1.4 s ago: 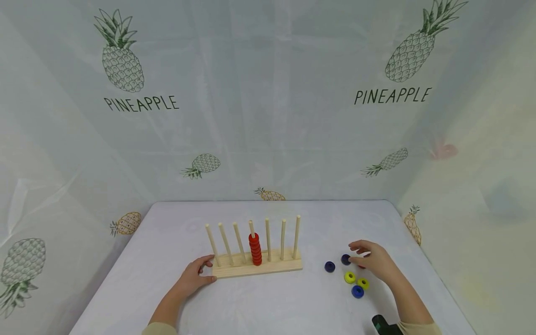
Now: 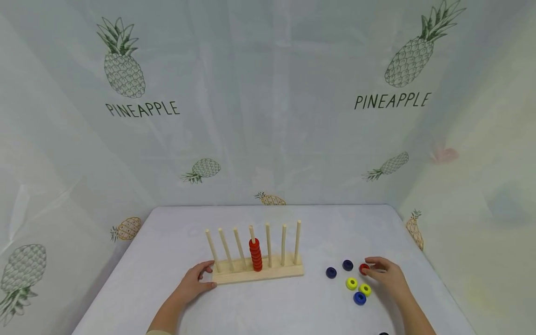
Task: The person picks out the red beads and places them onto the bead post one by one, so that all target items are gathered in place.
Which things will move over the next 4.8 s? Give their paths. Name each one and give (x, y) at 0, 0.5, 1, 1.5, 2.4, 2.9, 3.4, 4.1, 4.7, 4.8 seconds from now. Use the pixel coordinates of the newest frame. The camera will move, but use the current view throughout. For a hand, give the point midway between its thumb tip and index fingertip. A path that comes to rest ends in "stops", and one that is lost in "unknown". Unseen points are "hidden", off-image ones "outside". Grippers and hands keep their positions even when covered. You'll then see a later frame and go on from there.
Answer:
red bead: (363, 269) (363, 268) (364, 268) (364, 268) (362, 263) (356, 260) (349, 259) (336, 239) (327, 240) (325, 241)
right hand: (368, 268) (367, 270) (366, 272) (366, 272) (364, 266) (357, 263) (349, 262) (336, 243) (326, 244) (324, 245)

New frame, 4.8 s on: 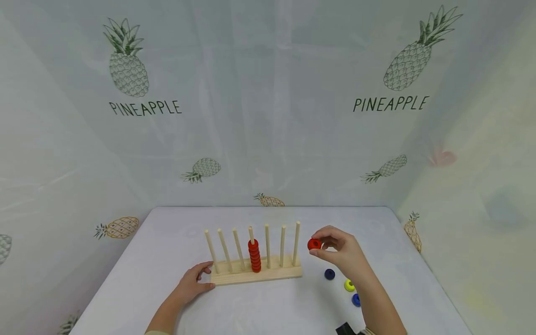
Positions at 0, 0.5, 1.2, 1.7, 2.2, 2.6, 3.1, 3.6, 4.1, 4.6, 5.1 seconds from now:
red bead: (314, 244) (297, 241) (272, 227) (262, 226) (254, 225) (251, 223) stops
right hand: (313, 248) (296, 246) (270, 231) (260, 229) (251, 229) (248, 226) (249, 226) (249, 226) (247, 226) stops

